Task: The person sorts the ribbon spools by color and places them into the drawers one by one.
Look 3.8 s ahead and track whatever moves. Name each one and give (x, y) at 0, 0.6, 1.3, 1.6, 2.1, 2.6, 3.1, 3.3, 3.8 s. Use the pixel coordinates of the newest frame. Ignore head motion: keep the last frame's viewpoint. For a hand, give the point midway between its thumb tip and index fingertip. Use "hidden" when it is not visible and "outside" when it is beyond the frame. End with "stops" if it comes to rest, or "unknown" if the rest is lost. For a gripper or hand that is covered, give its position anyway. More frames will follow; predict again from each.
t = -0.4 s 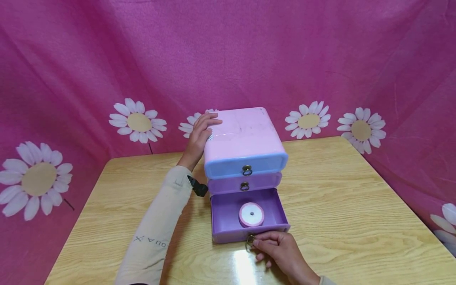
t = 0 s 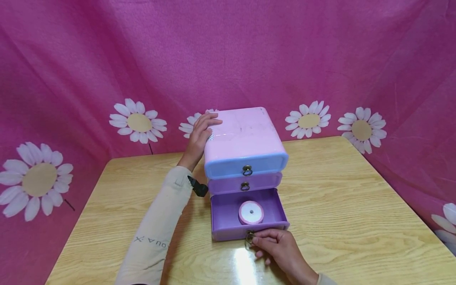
purple plastic drawer with ring pull: (249, 219) (248, 216) (247, 212) (246, 210) (246, 208) (246, 205) (244, 202) stops
right hand: (255, 234) (254, 228) (253, 220) (253, 217) (253, 212) (252, 208) (251, 205) stops

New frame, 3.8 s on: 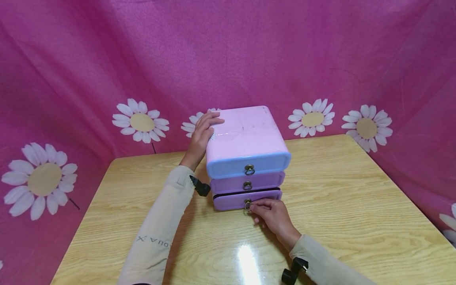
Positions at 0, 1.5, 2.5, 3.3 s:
right hand: (253, 204) (252, 201) (253, 202) (266, 198)

